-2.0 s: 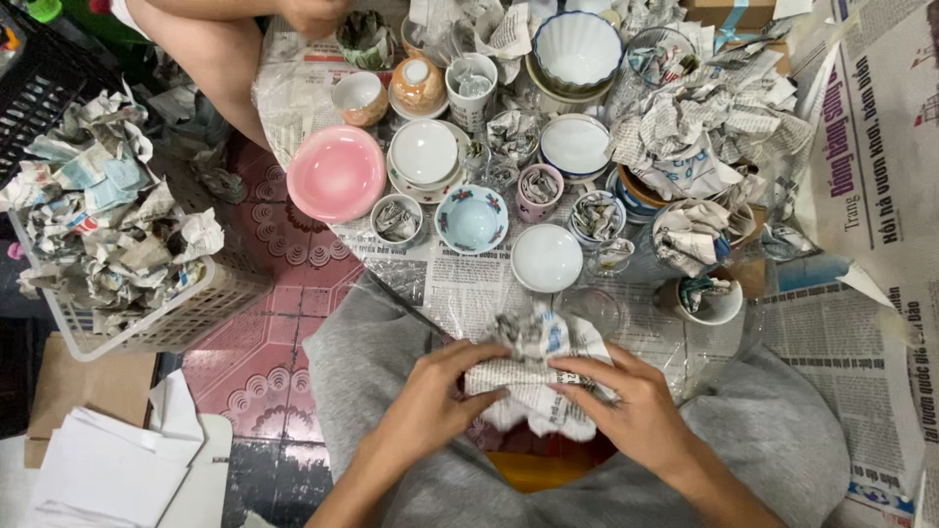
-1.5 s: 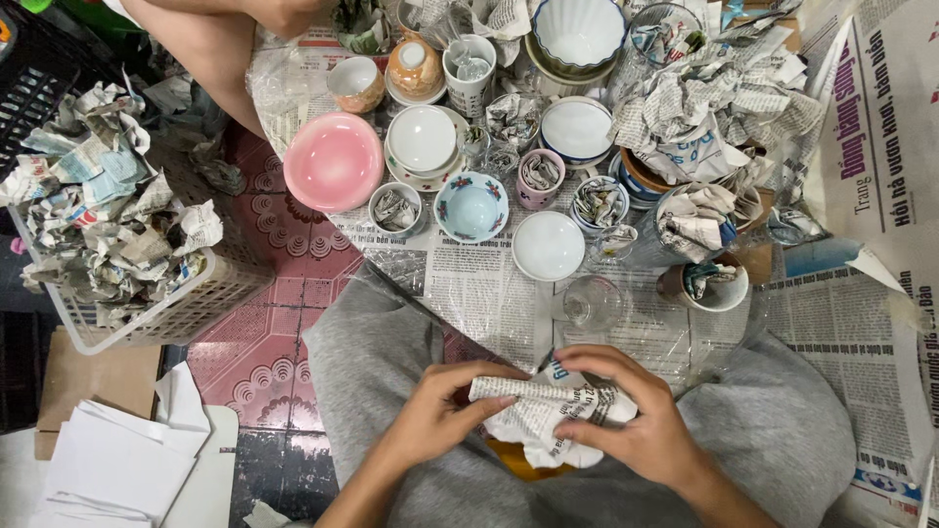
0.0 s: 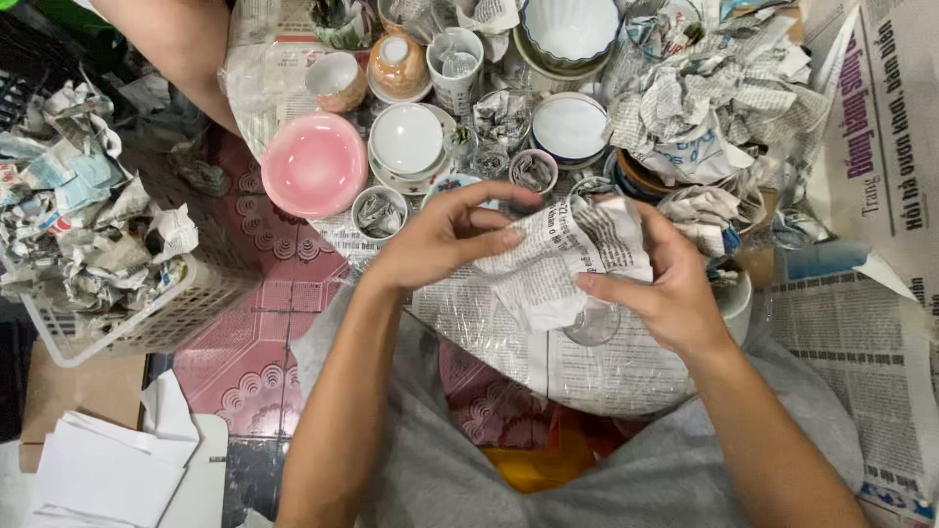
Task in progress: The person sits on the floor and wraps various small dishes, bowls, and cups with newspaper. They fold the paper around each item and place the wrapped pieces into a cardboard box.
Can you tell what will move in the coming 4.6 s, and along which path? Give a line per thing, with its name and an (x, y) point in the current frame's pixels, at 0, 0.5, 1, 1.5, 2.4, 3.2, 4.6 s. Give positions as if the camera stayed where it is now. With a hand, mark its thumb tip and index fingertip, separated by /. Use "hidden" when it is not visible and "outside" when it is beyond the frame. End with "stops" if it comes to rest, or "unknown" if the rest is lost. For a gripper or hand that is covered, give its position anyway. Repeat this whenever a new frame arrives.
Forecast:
black-and-white newspaper piece: (565, 257) (554, 253) (553, 205) (546, 213) (547, 245) (549, 233) (607, 282)
left hand: (516, 240)/(534, 197) (518, 275)/(541, 255) (526, 258)/(535, 194) (521, 259)/(529, 211) (523, 281)/(513, 184) (523, 260)/(534, 189) (582, 301)/(583, 272)
right hand: (582, 274)/(598, 198) (575, 260)/(599, 172) (598, 239)/(641, 199) (560, 277)/(574, 201) (579, 258)/(589, 216) (579, 256)/(580, 212) (620, 299)/(625, 258)

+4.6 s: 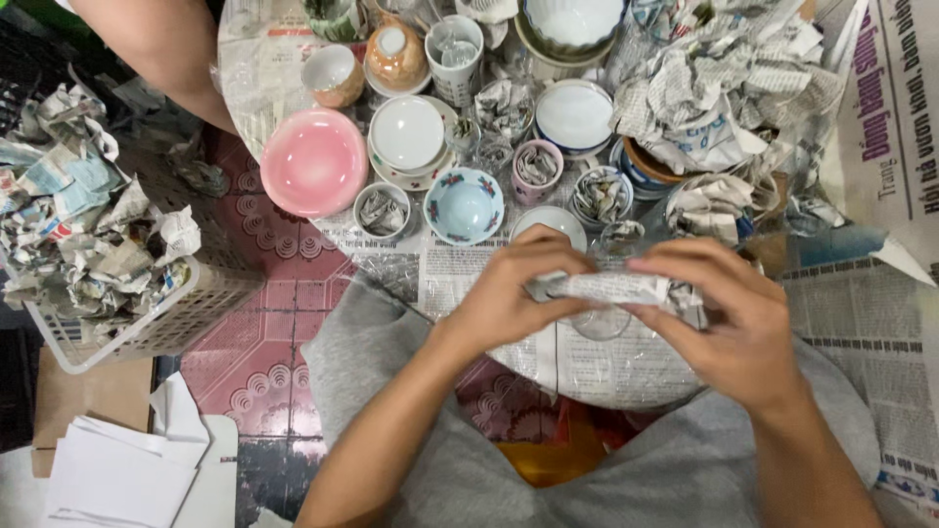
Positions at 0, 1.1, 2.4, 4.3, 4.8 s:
black-and-white newspaper piece: (616, 290) (604, 305) (610, 305) hidden hidden
clear drinking glass: (600, 315) (598, 306) (615, 302) (652, 296) (652, 296)
left hand: (591, 310)/(592, 281) (591, 348)/(615, 269) (621, 335)/(619, 257) (386, 190)/(345, 148) (372, 178)/(334, 141)
right hand: (630, 308)/(634, 267) (595, 319)/(596, 309) (631, 350)/(607, 315) unknown

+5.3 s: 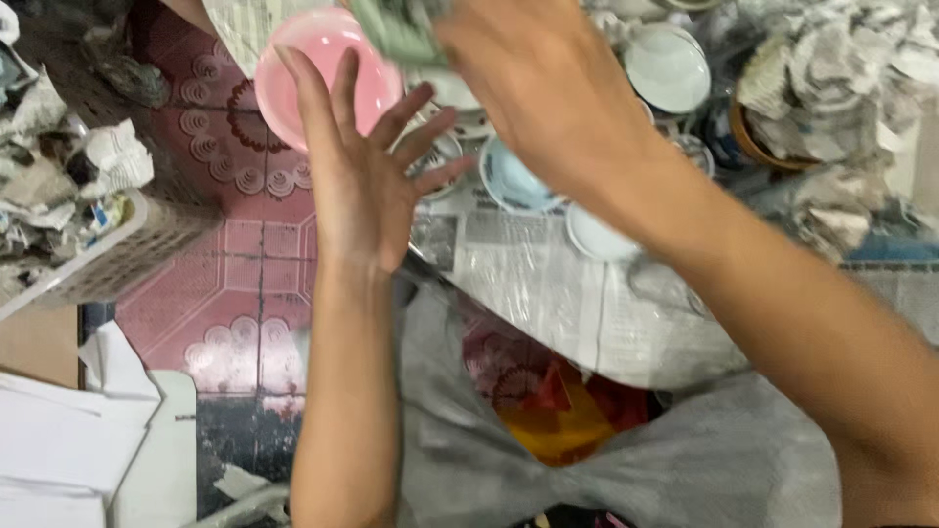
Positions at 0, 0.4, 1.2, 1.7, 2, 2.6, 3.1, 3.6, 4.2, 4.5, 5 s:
green printed newspaper piece: hidden (576, 358) (605, 369) (613, 356) (614, 339) (619, 344) (630, 333) (618, 319) (657, 291) (652, 311) (669, 312)
small white teacup: hidden (557, 333) (584, 347) (583, 343) hidden hidden hidden hidden hidden (641, 302) (649, 308)
left hand: (309, 83)/(370, 48) (573, 279)/(591, 264) (588, 261)/(627, 296) (579, 261)/(615, 283) (579, 260)/(610, 265) (592, 268)/(621, 263) (580, 265)/(613, 256) (567, 243)/(612, 245) (582, 182)/(657, 228) (590, 196)/(647, 212) (594, 200)/(672, 223)

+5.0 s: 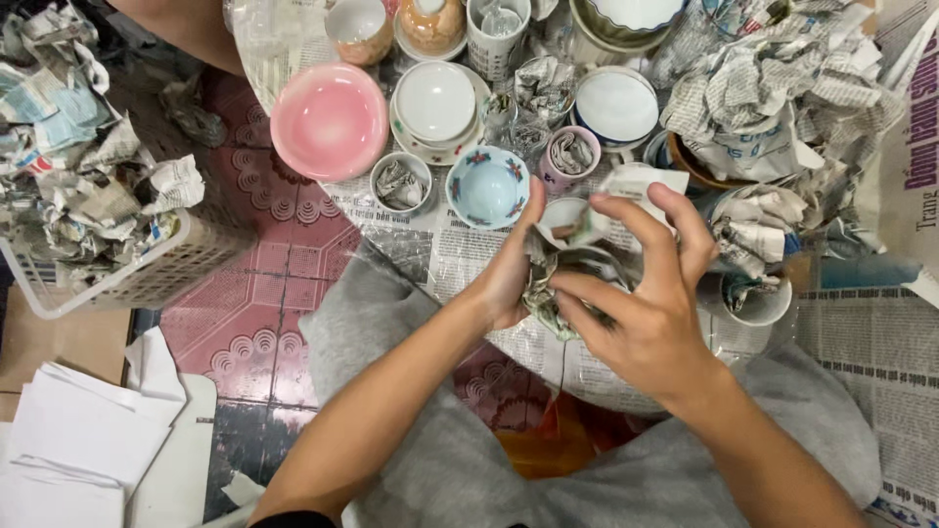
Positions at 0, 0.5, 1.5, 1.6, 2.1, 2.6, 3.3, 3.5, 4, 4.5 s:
green printed newspaper piece: (572, 261) (580, 247) (558, 242) (552, 242) (536, 259) (534, 235) (512, 262) (467, 362) (426, 360) (432, 369)
small white teacup: (584, 282) (586, 283) (569, 264) (562, 264) (540, 250) (542, 260) (517, 291) (497, 338) (534, 302) (530, 308)
left hand: (528, 176)/(610, 208) (542, 196)/(601, 235) (520, 177)/(582, 199) (516, 174)/(578, 203) (486, 161)/(545, 184) (494, 164)/(555, 175) (467, 220)/(515, 227) (469, 308)/(494, 286) (428, 372)/(423, 294) (426, 348)/(424, 293)
right hand: (556, 294)/(557, 280) (531, 305)/(542, 288) (579, 296)/(591, 284) (579, 308)/(591, 299) (569, 395)/(576, 344) (496, 325)/(529, 264) (494, 375)/(493, 327) (497, 393)/(495, 370) (530, 348)/(531, 331) (533, 351)/(536, 335)

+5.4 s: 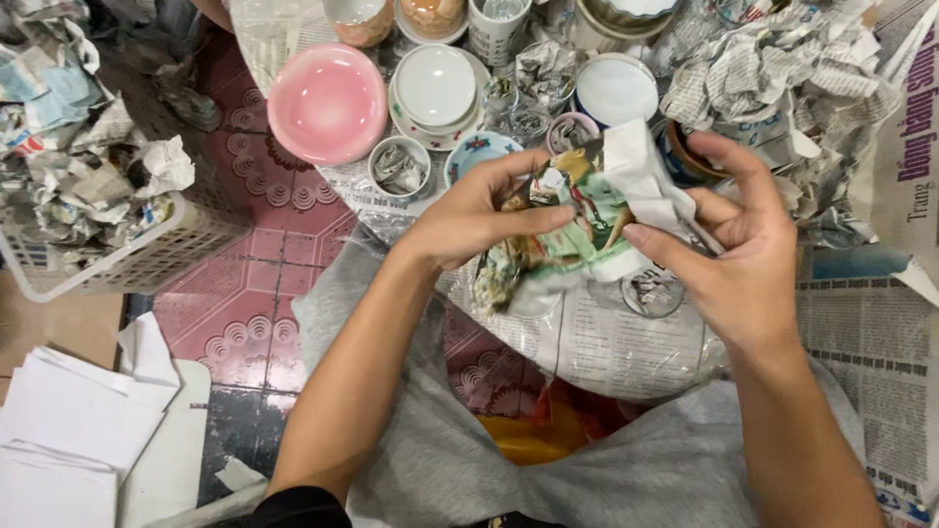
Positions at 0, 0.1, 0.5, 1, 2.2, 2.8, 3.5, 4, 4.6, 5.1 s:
green printed newspaper piece: (580, 220) (584, 224) (611, 184) (622, 215) (608, 245) (607, 199) (594, 240) (587, 235) (573, 270) (559, 233)
left hand: (561, 221)/(574, 187) (561, 207)/(582, 187) (583, 188)/(580, 160) (551, 209)/(560, 171) (552, 200)/(565, 150) (563, 192)/(560, 110) (579, 240)/(563, 213) (558, 196)/(558, 184) (551, 283)/(555, 265) (545, 219)/(566, 225)
right hand: (634, 230)/(690, 135) (644, 220)/(700, 135) (613, 239)/(644, 167) (646, 214)/(662, 171) (638, 240)/(635, 219) (623, 231)/(637, 164) (634, 231)/(637, 187) (625, 229)/(627, 194) (612, 243)/(604, 213) (562, 273)/(562, 241)

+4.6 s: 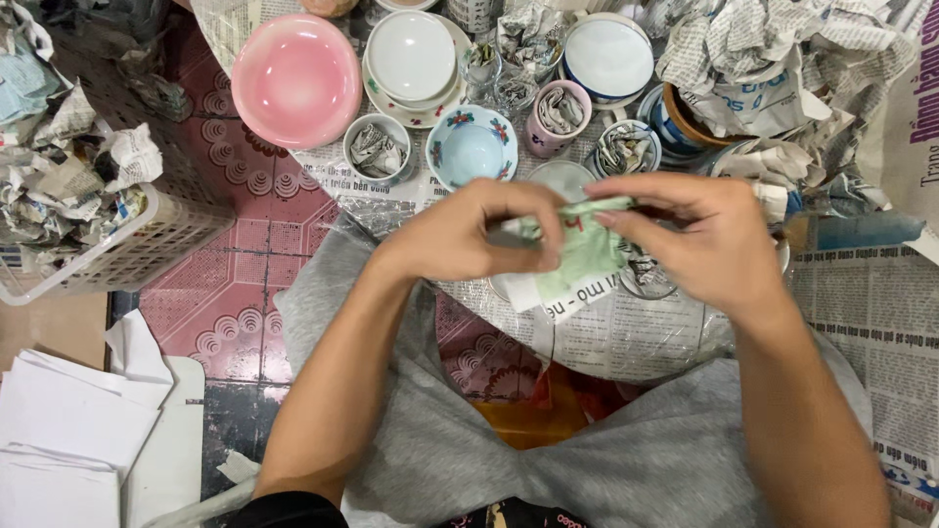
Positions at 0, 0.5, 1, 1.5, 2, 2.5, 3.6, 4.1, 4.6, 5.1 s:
green printed newspaper piece: (568, 249) (551, 210) (556, 218) (529, 213) (533, 276) (532, 259) (515, 233) (482, 141) stops
small white teacup: (514, 279) (514, 279) (514, 279) (514, 279) (529, 268) (528, 260) (520, 235) (487, 141) stops
left hand: (544, 265)/(547, 245) (535, 195)/(559, 200) (537, 226)/(560, 221) (521, 214)/(532, 209) (522, 253)/(524, 252) (511, 282)/(530, 264) (520, 283)/(511, 177) (515, 180)/(449, 96) (513, 187)/(448, 102) (515, 193)/(445, 102)
right hand: (609, 219)/(600, 185) (556, 254)/(555, 219) (568, 250)/(562, 219) (561, 245)/(556, 225) (534, 300)/(529, 263) (553, 295)/(548, 282) (559, 297)/(564, 274) (582, 281)/(585, 265) (600, 279)/(636, 224) (612, 286)/(651, 224)

